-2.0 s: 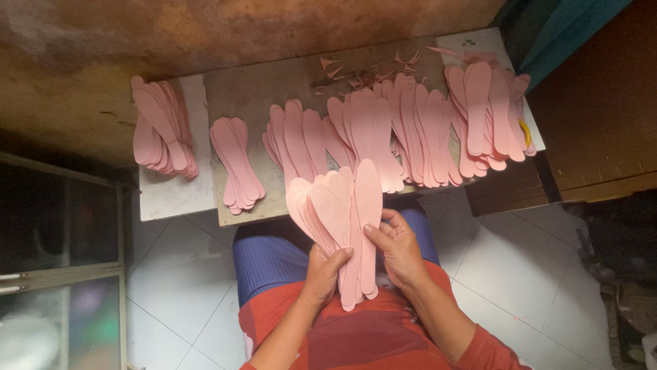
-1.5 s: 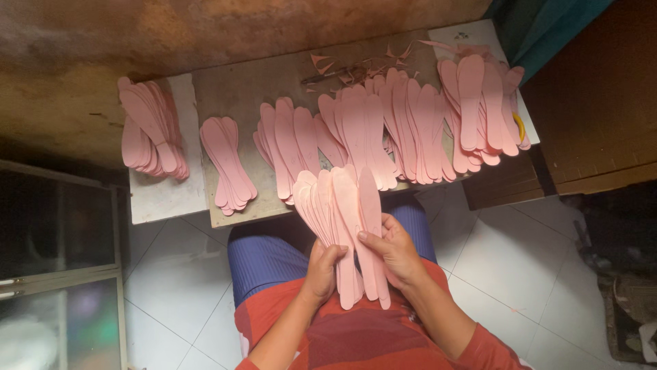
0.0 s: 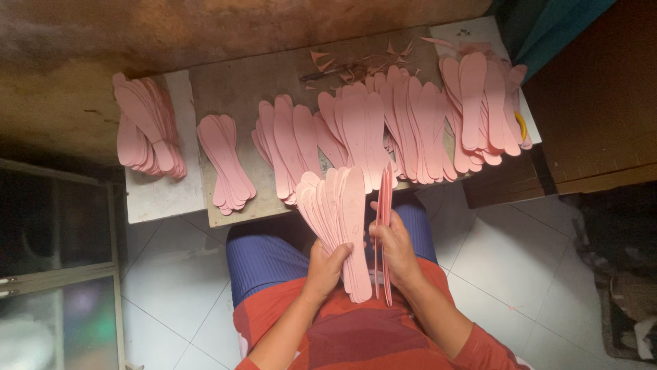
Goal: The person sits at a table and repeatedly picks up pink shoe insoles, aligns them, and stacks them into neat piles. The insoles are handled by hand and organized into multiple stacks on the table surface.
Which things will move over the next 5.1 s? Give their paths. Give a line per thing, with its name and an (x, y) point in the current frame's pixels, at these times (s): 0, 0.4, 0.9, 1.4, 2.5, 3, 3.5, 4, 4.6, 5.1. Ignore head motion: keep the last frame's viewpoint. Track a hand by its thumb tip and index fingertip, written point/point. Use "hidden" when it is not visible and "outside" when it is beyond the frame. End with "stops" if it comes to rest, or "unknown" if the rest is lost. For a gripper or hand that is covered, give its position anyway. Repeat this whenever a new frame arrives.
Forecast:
fanned bunch of pink insoles: (339, 224) (331, 228) (329, 232) (332, 230) (366, 225) (371, 223) (350, 218) (326, 242) (321, 247) (310, 249)
small stack of pink insoles: (384, 228) (379, 232) (378, 236) (380, 238) (394, 226) (441, 128) (433, 131) stops
left hand: (350, 244)/(353, 229) (340, 246)/(344, 226) (348, 249)/(342, 232) (348, 248)/(348, 234) (385, 246)/(380, 231) (378, 239)/(384, 228) (367, 238)/(360, 221) (341, 258)/(336, 242) (338, 264)/(335, 250) (329, 265)/(327, 251)
right hand: (369, 222)/(368, 198) (369, 226)/(370, 210) (361, 238)/(370, 214) (367, 240)/(370, 212) (391, 222)/(393, 200) (423, 137)/(455, 108) (373, 221)/(374, 209) (351, 243)/(352, 231) (358, 248)/(354, 244) (346, 245)/(348, 237)

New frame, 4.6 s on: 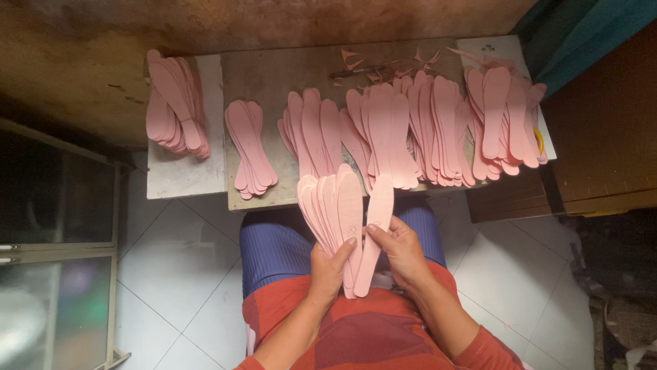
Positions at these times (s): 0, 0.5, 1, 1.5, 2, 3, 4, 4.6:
fanned bunch of pink insoles: (335, 224) (324, 224) (316, 223) (316, 228) (311, 231) (302, 223) (330, 232) (328, 230)
small stack of pink insoles: (375, 231) (373, 230) (361, 226) (367, 222) (374, 221) (337, 145) stops
left hand: (352, 241)/(348, 229) (343, 241)/(340, 228) (332, 237)/(336, 223) (326, 240)/(337, 230) (315, 232)/(332, 235) (310, 233)/(306, 221) (349, 244)/(342, 230) (345, 240)/(342, 226)
right hand: (373, 228)/(368, 224) (361, 223)/(363, 216) (351, 219)/(352, 206) (354, 220)/(350, 211) (361, 216)/(360, 211) (316, 224)/(324, 209) (356, 237)/(355, 226) (372, 223)/(368, 215)

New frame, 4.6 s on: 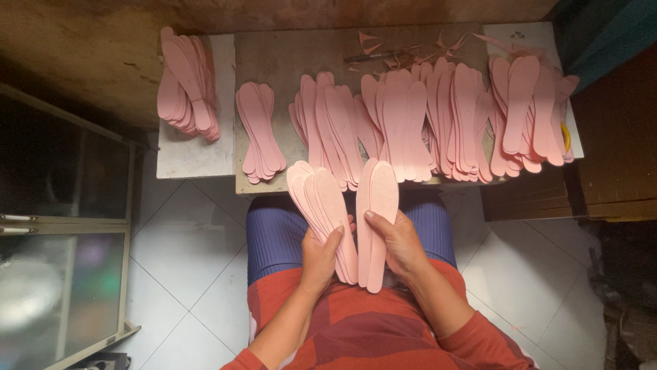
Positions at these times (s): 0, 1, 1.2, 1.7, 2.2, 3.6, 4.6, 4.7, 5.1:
fanned bunch of pink insoles: (324, 218) (338, 222) (351, 218) (340, 207) (325, 215) (323, 214) (268, 213) (245, 216) (227, 211)
small stack of pink insoles: (375, 222) (409, 135) (407, 126) stops
small stack of pink insoles: hidden hidden hidden hidden (373, 223) (374, 224) (354, 203) (326, 180) (267, 122)
left hand: (340, 229)/(339, 215) (339, 230)/(348, 219) (350, 231)/(358, 216) (351, 220)/(345, 206) (343, 224)/(330, 212) (331, 227)/(338, 217) (281, 219)/(275, 214) (250, 219)/(255, 216) (235, 217)/(235, 212)
right hand: (369, 213)/(366, 205) (406, 124)/(432, 104) (398, 137)/(423, 100) (359, 213)/(364, 201) (369, 217)/(364, 208) (359, 221)/(359, 210) (311, 202)/(324, 173) (283, 181)/(301, 137) (218, 131)/(229, 92)

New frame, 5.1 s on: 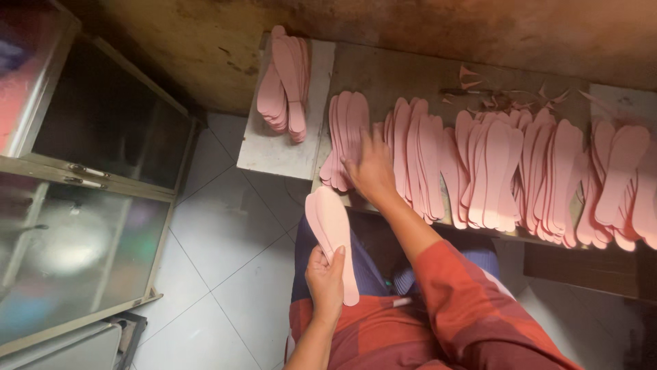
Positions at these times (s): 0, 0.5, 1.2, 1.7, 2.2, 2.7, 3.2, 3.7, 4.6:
fanned bunch of pink insoles: (333, 238) (396, 253) (493, 289) (524, 264) (489, 299) (472, 283) (450, 275) (449, 264) (458, 279)
small stack of pink insoles: (355, 144) (353, 159) stops
left hand: (341, 247)/(339, 241) (394, 261)/(395, 246) (489, 306)/(485, 288) (538, 274)/(542, 272) (483, 309)/(496, 306) (466, 286)/(482, 279) (441, 265)/(460, 267) (446, 279)/(449, 263) (458, 295)/(469, 292)
right hand: (342, 160)/(363, 125) (418, 238)/(418, 224) (508, 272)/(518, 257) (525, 314)/(518, 286) (488, 356)/(474, 352) (470, 342)/(452, 335) (450, 317)/(455, 304) (462, 296)/(456, 293) (467, 322)/(476, 289)

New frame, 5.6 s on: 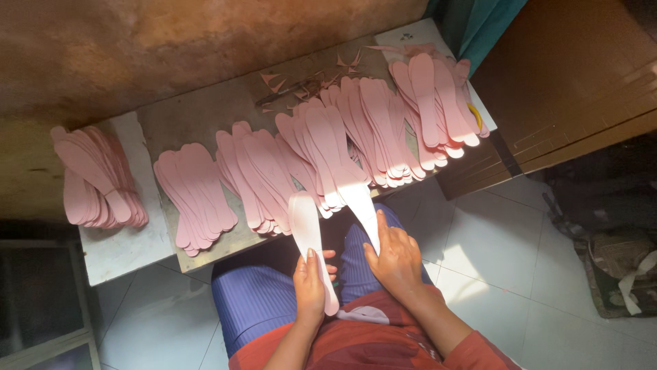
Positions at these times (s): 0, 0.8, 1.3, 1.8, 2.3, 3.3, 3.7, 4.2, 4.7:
fanned bunch of pink insoles: (312, 247) (309, 240) (306, 243) (302, 246) (295, 247) (309, 233) (313, 232) (282, 260) (265, 266)
single pink insole: (360, 209) (366, 206) (354, 189) (337, 150) (347, 152) (360, 154) stops
single pink insole: hidden hidden hidden hidden hidden (441, 81) (327, 191) (308, 249) (337, 195)
left hand: (309, 250)/(328, 252) (297, 243)/(320, 229) (294, 244)/(316, 230) (291, 251)/(313, 234) (285, 250)/(306, 235) (301, 236)/(318, 223) (300, 231)/(325, 216) (309, 266)/(315, 249) (255, 274)/(278, 251)
right hand: (365, 244)/(382, 209) (376, 207)/(400, 180) (363, 222)/(379, 181) (338, 164)/(352, 134) (357, 159)/(348, 133) (422, 111)/(434, 100) (345, 239)/(353, 211) (324, 288)/(322, 268) (371, 200)/(365, 194)

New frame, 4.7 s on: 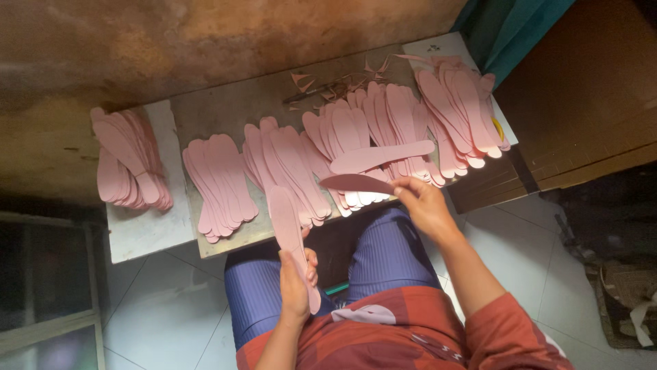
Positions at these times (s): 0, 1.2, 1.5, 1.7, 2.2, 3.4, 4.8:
fanned bunch of pink insoles: (293, 245) (343, 230) (338, 232) (325, 233) (293, 239) (298, 264) (311, 255)
few pink insoles: hidden (472, 90) (458, 96) (461, 76) (329, 228) (329, 256) (350, 256)
single pink insole: hidden hidden hidden hidden hidden (383, 172) (391, 156)
left hand: (284, 250)/(304, 232) (327, 226)/(353, 222) (324, 227)/(348, 223) (336, 230)/(343, 227) (326, 242)/(319, 244) (331, 268)/(320, 254) (334, 264)/(337, 255)
right hand: (398, 190)/(392, 185) (460, 120)/(475, 115) (454, 124)/(468, 117) (459, 108)/(473, 94) (338, 269)/(338, 233) (406, 166)/(396, 161) (362, 253)/(353, 244)

